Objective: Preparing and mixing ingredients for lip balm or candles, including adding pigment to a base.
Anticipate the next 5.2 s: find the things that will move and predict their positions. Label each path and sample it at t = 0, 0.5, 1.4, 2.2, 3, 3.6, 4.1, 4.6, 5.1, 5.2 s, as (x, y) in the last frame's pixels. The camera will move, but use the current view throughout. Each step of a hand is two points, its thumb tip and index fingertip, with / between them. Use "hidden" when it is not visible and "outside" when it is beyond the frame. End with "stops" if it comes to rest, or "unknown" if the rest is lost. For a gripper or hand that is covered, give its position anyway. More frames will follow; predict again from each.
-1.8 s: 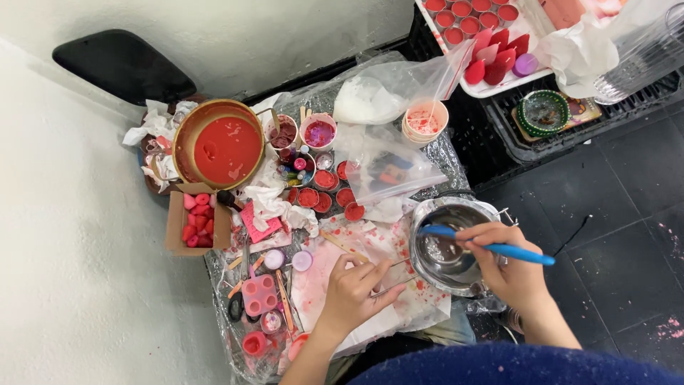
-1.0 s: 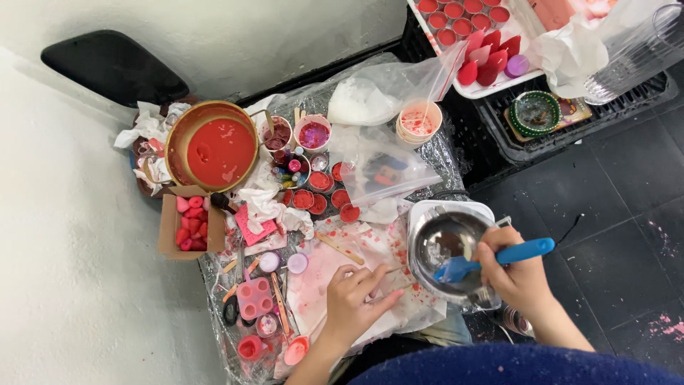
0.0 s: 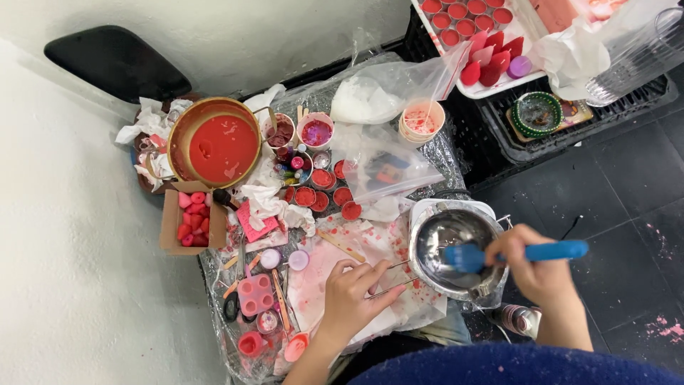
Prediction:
blue silicone spatula: (513, 253) (507, 254) (505, 243) (493, 249) (551, 252) (509, 259) (506, 257) (521, 252) (513, 263) (502, 261)
right hand: (508, 239)/(499, 255) (497, 240)/(486, 255) (493, 230)/(485, 237) (480, 238)/(472, 248) (563, 243)/(561, 238) (493, 241)/(490, 245) (492, 240)/(487, 245) (516, 233)/(503, 242) (502, 243)/(492, 250) (491, 242)/(484, 248)

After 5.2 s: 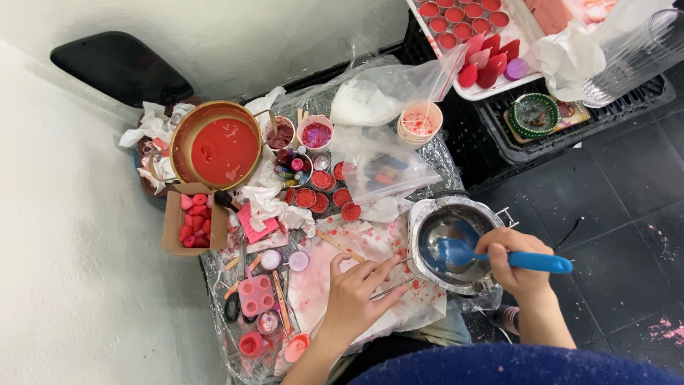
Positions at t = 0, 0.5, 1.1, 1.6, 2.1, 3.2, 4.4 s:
blue silicone spatula: (502, 258) (503, 224) (497, 224) (494, 224) (494, 224) (509, 274) (533, 244)
right hand: (491, 239)/(484, 245) (498, 208)/(500, 208) (524, 216)/(556, 190) (512, 226)/(544, 213) (535, 213)/(594, 191) (540, 303)/(530, 289) (531, 250)/(554, 230)

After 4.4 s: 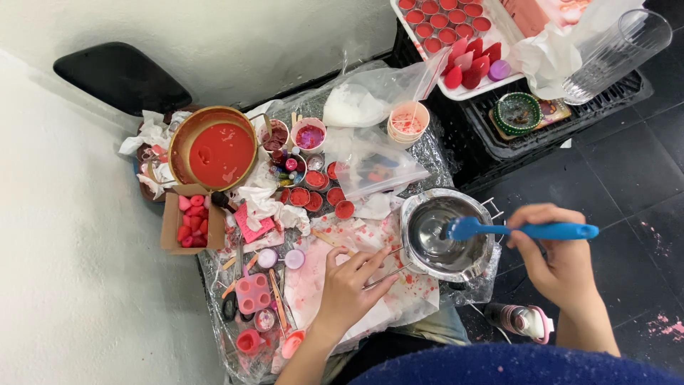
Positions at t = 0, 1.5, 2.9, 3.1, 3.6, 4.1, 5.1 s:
blue silicone spatula: (517, 230) (504, 250) (494, 232) (492, 231) (490, 234) stops
left hand: (396, 279)/(388, 249) (396, 276)/(390, 248) (395, 279)/(384, 243) (390, 281)/(376, 244) (325, 263)/(320, 243) (331, 265)/(325, 249) (341, 230)/(334, 210)
right hand: (516, 235)/(535, 215) (542, 247)/(517, 245) (475, 236)/(472, 231) (466, 235)/(468, 231) (467, 234)/(475, 233) (465, 233)/(467, 228) (444, 136)/(443, 121)

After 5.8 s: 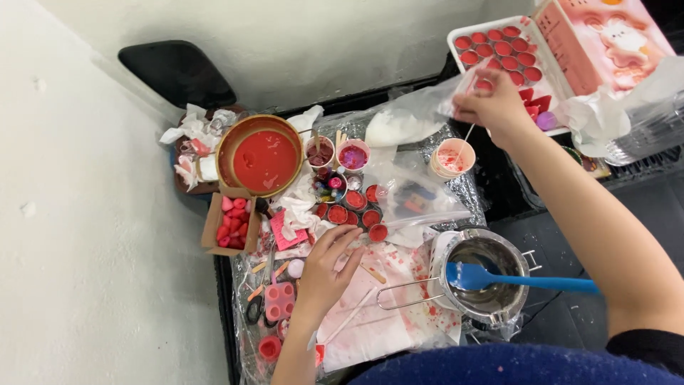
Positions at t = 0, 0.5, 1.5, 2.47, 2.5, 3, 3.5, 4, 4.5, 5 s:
clear zip bag of white wax granules: (423, 113) (410, 105) (360, 86) (254, 304) (259, 276) (247, 295) (243, 299) (253, 293) (295, 295) (297, 299)
long pink spoon: (347, 319) (347, 319) (347, 319) (347, 319) (347, 319) (341, 314) (366, 356) (434, 279) (351, 300) (347, 299)
left hand: (362, 251)/(358, 229) (346, 265)/(342, 247) (321, 260)/(310, 236) (198, 372)/(200, 341) (198, 374)/(199, 343) outside/(180, 351) outside/(179, 353) (181, 384)/(192, 341) (224, 370)/(229, 327) (220, 366)/(225, 324)
right hand: (458, 98)/(476, 75) (428, 88)/(450, 60) (388, 68)/(381, 54) (332, 314)/(316, 293) (329, 314)/(312, 292) (357, 314)/(342, 304) (373, 375)/(375, 356) (486, 298)/(503, 299) (380, 314)/(370, 306) (381, 290)/(374, 295)

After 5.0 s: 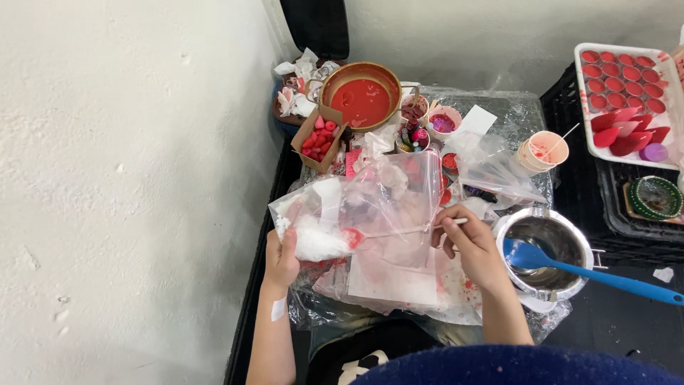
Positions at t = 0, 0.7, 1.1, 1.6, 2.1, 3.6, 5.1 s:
clear zip bag of white wax granules: (361, 214) (386, 206) (424, 203) (472, 213) (465, 206) (476, 222) (478, 219)
long pink spoon: (404, 231) (433, 222) (515, 230) (592, 264) (628, 282) (542, 257) (600, 277)
left hand: (290, 229)/(299, 206) (322, 213)/(326, 198) (360, 191)/(365, 177) (414, 178)/(421, 167) (411, 174)/(418, 164) (416, 180)/(422, 173) (423, 177)/(432, 176)
right hand: (447, 221)/(437, 226) (484, 220)/(474, 222) (583, 237)/(568, 239) (676, 283)/(659, 282) outside (608, 287)/(596, 280) (682, 304)/(664, 302)

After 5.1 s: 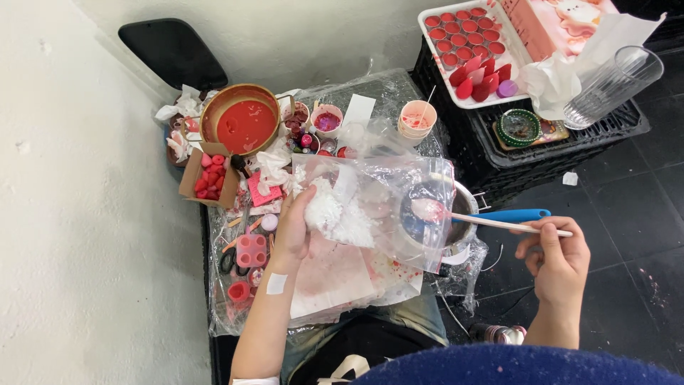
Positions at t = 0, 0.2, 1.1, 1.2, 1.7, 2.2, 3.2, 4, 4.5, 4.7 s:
clear zip bag of white wax granules: (374, 209) (373, 209) (351, 200) (350, 199) (347, 201) (349, 204) (355, 201) (331, 192) (344, 148) (364, 145)
long pink spoon: (489, 221) (492, 223) (455, 209) (447, 208) (450, 207) (452, 204) (508, 221) (513, 203) (455, 155) (433, 145)
left hand: (310, 190)/(320, 184) (309, 189)/(318, 184) (281, 195)/(296, 188) (279, 197)/(293, 187) (278, 197)/(291, 188) (279, 198)/(292, 190) (285, 195)/(298, 189) (263, 192)/(275, 181) (284, 153)/(297, 143) (312, 149)/(326, 145)
right hand: (550, 223)/(538, 226) (554, 224)/(542, 227) (504, 209)/(494, 208) (489, 210)/(482, 202) (498, 212)/(491, 206) (499, 213)/(494, 209) (566, 236)/(564, 238) (567, 210)/(549, 215) (499, 139)/(484, 143) (473, 127)/(458, 133)

